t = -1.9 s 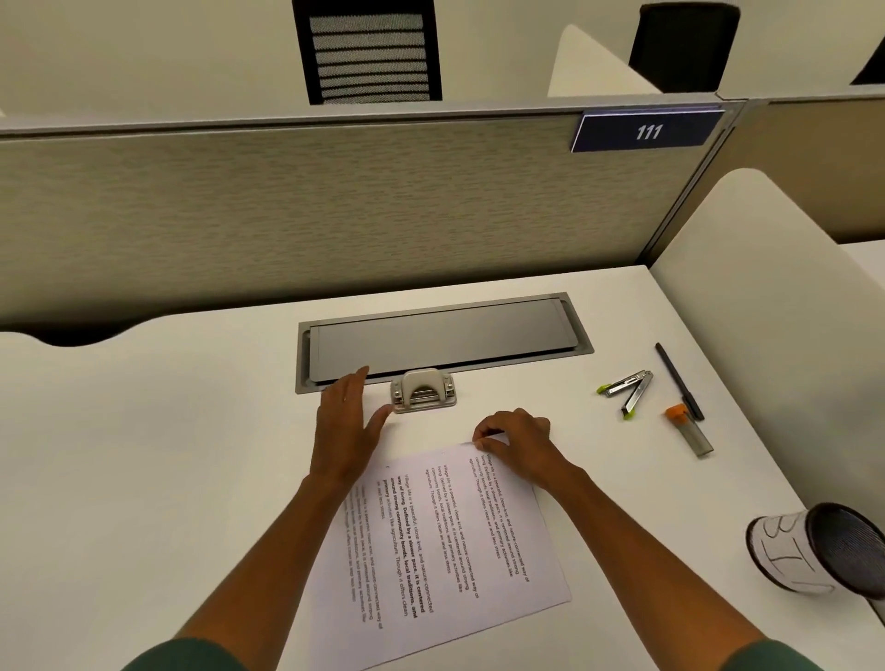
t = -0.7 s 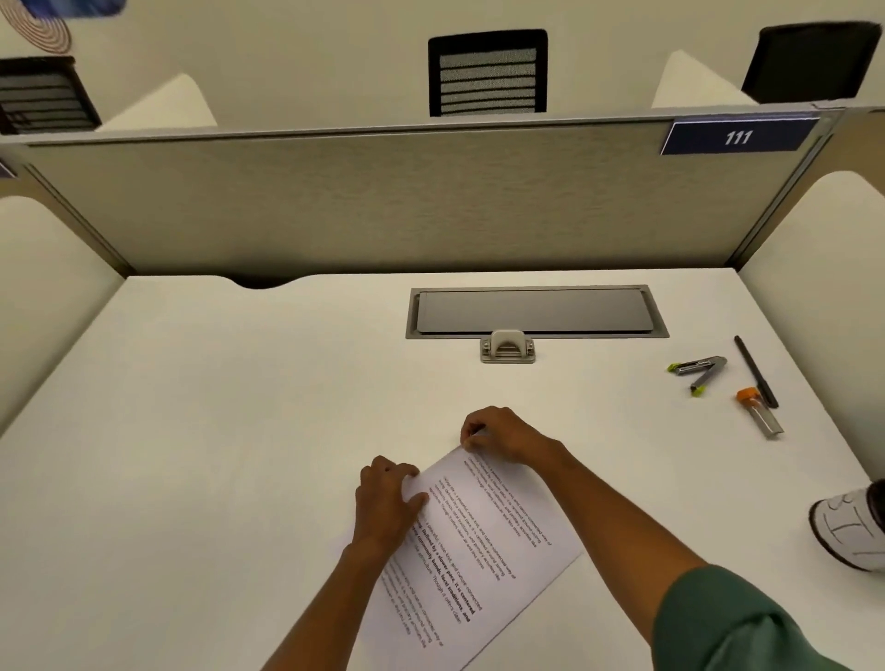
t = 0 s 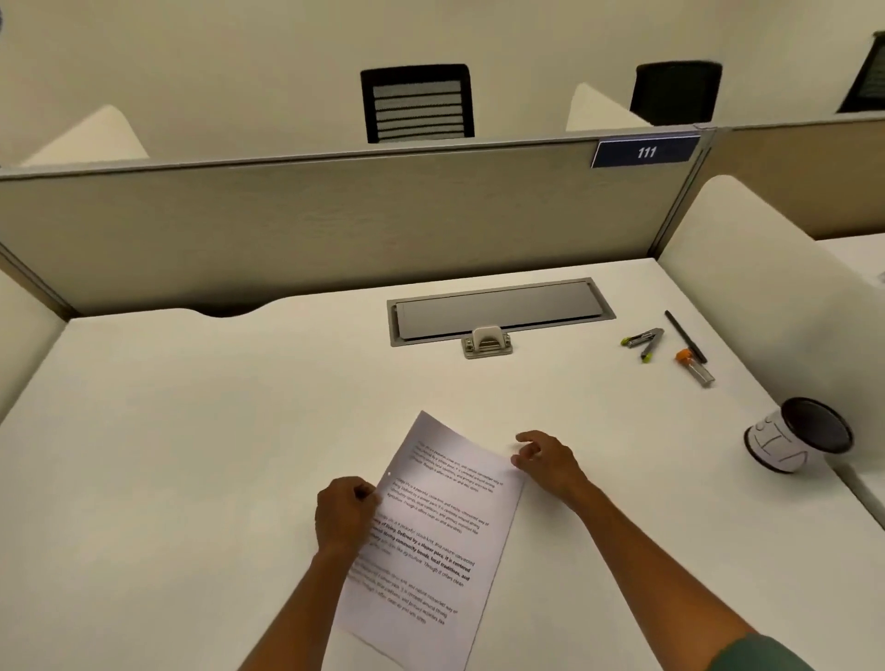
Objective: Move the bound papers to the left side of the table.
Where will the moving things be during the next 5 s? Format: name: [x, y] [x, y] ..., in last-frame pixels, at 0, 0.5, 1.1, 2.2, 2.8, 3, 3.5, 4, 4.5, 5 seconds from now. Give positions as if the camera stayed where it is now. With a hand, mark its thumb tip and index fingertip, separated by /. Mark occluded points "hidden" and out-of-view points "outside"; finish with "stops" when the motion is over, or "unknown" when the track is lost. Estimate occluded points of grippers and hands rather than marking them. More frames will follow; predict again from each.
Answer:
stack of printed papers: [430, 533] [423, 534] [409, 507] [408, 491] [406, 494] [404, 499] [410, 495] [411, 478] stops
left hand: [375, 498]/[377, 502] [363, 508]/[365, 514] [342, 508]/[344, 511] [323, 532]/[320, 527] [335, 538]/[331, 528] [332, 526]/[331, 522] [340, 514]/[337, 526] [343, 502]/[347, 505] stops
right hand: [515, 461]/[517, 445] [492, 525]/[516, 503] [476, 506]/[480, 505] [483, 497]/[486, 490] [478, 504]/[476, 491] [479, 496]/[477, 501] [481, 491]/[473, 483] [479, 486]/[470, 478] [480, 491]/[473, 484] [487, 496]/[475, 492]

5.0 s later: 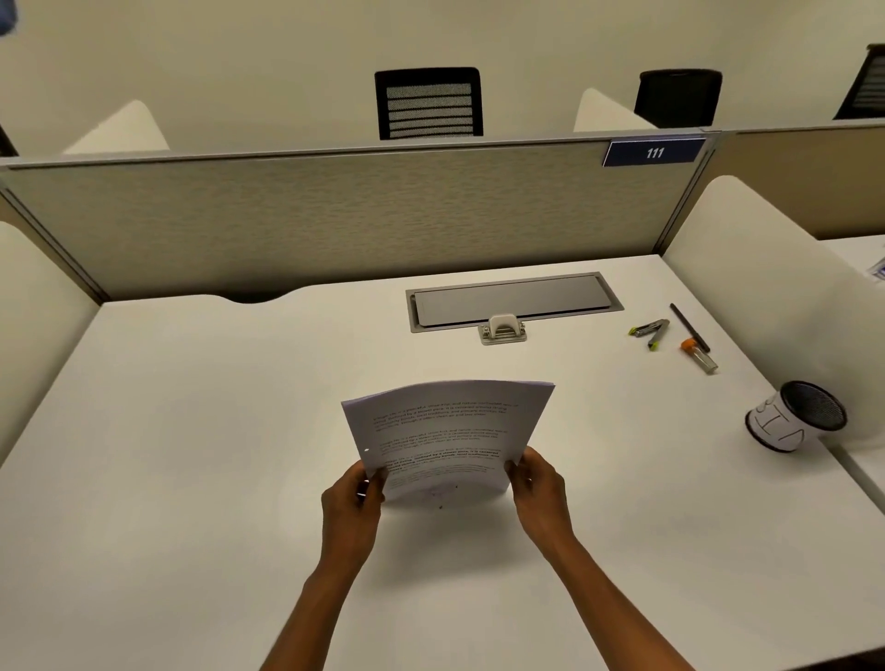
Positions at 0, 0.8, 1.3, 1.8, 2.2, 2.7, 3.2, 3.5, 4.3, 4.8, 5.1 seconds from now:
stack of printed papers: [445, 443] [447, 415] [450, 460] [452, 469] [421, 463] [311, 433] [180, 414] [147, 407] [143, 402] [144, 403] [125, 398]
left hand: [379, 472]/[387, 465] [381, 452]/[386, 469] [385, 484]/[385, 504] [389, 503]/[383, 516] [366, 502]/[357, 518] [243, 473]/[233, 490] [94, 445]/[58, 462] [70, 431]/[24, 440] [53, 417]/[53, 421] [58, 408]/[43, 405] [108, 390]/[84, 377]
right hand: [511, 464]/[501, 459] [519, 453]/[515, 449] [520, 486]/[514, 480] [520, 511]/[515, 503] [493, 486]/[487, 480] [374, 450]/[371, 445] [225, 431]/[231, 425] [190, 414]/[193, 410] [167, 408]/[182, 392] [182, 395]/[201, 385] [192, 382]/[210, 363]

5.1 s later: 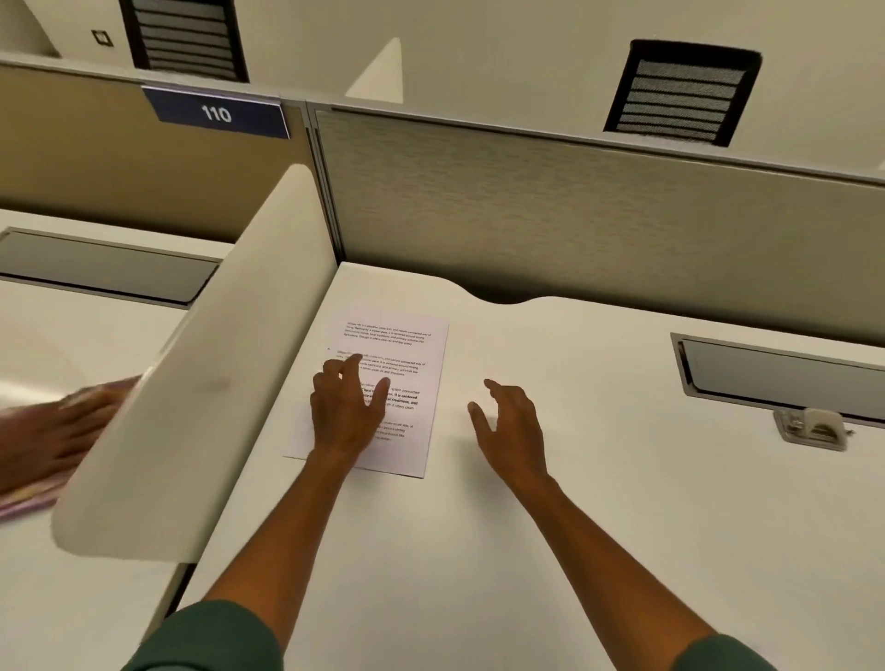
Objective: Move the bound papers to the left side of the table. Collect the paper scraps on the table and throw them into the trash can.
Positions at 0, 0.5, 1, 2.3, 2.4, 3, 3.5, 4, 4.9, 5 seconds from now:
left hand: [384, 387]/[358, 362] [534, 443]/[496, 382] [703, 526]/[647, 444] outside/[735, 636] outside/[741, 633] [757, 661]/outside [738, 659]/outside outside outside outside
right hand: [474, 406]/[488, 383] [586, 458]/[621, 409] [756, 534]/[795, 482] [781, 668]/[762, 622] [773, 670]/[751, 633] [778, 662]/outside outside outside outside outside

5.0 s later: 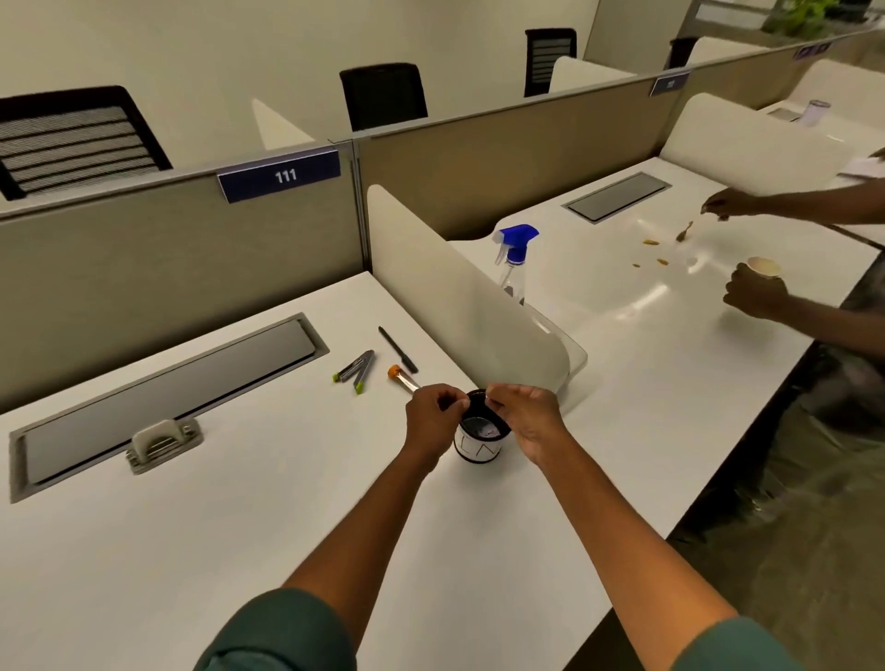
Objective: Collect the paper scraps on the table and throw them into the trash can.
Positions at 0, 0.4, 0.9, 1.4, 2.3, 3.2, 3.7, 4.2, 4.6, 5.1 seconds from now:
left hand: [460, 405]/[465, 407] [467, 398]/[477, 403] [473, 402]/[463, 402] [219, 452]/[288, 445] outside outside outside outside outside outside
right hand: [486, 393]/[489, 389] [493, 398]/[488, 401] [493, 397]/[493, 390] [354, 429]/[356, 414] outside outside outside outside outside outside

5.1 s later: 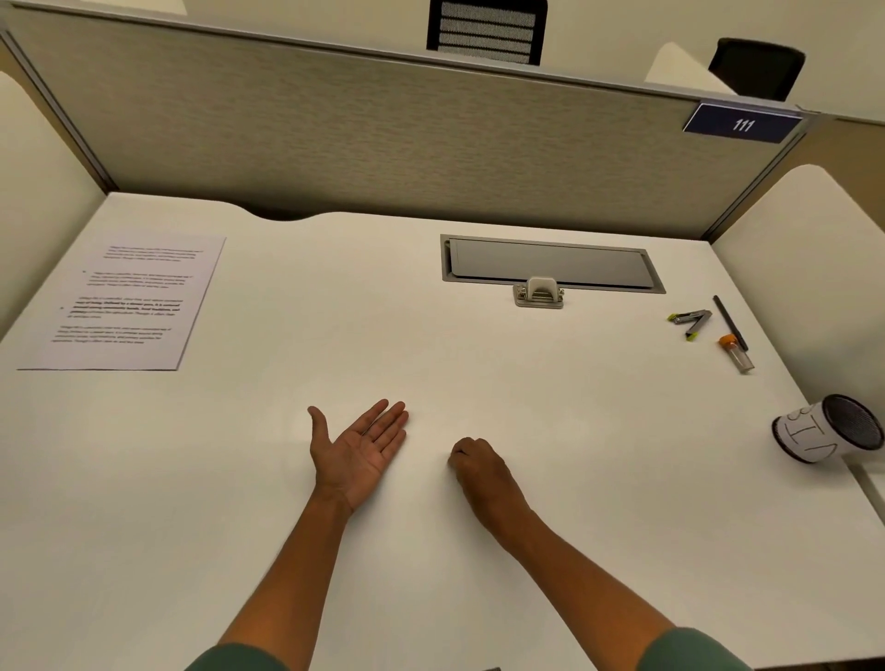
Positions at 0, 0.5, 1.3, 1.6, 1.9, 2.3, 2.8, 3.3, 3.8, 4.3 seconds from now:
small white paper scraps: hidden hidden [392, 451] [387, 447] [363, 440] [363, 444] [374, 445] [384, 442] [390, 443] [394, 446]
left hand: [322, 399]/[389, 407] [329, 408]/[398, 416] [355, 402]/[431, 406] [350, 394]/[421, 402] [325, 390]/[397, 395] [329, 391]/[398, 399] [342, 391]/[409, 401] [352, 388]/[419, 399] [359, 390]/[422, 402] [366, 390]/[429, 405]
right hand: [468, 466]/[457, 461] [457, 446]/[452, 437] [406, 441]/[390, 433] [452, 424]/[448, 415] [522, 453]/[512, 437] [470, 475]/[453, 457] [442, 485]/[441, 483] [491, 483]/[467, 477] [485, 472]/[467, 469] [483, 421]/[482, 412]

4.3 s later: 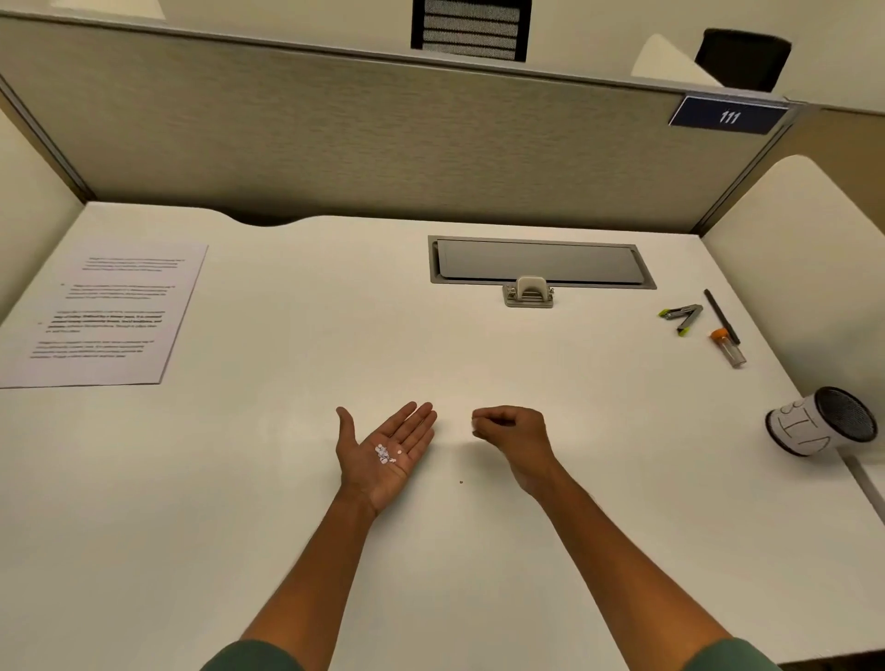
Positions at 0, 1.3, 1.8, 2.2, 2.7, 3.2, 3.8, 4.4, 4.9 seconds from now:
small white paper scraps: [384, 454] [360, 442] [355, 449] [361, 454] [370, 456] [379, 448] [396, 459] [390, 470] [371, 461]
left hand: [353, 399]/[418, 411] [323, 393]/[397, 401] [316, 399]/[387, 405] [321, 402]/[392, 407] [330, 405]/[401, 410] [344, 395]/[412, 404] [362, 404]/[430, 417] [356, 414]/[430, 422] [335, 410]/[405, 418]
right hand: [473, 426]/[472, 417] [514, 424]/[506, 411] [489, 458]/[479, 454] [462, 487]/[459, 481] [472, 482]/[465, 477] [475, 477]/[468, 480] [428, 451]/[424, 443] [398, 457]/[391, 452] [473, 468]/[472, 464]

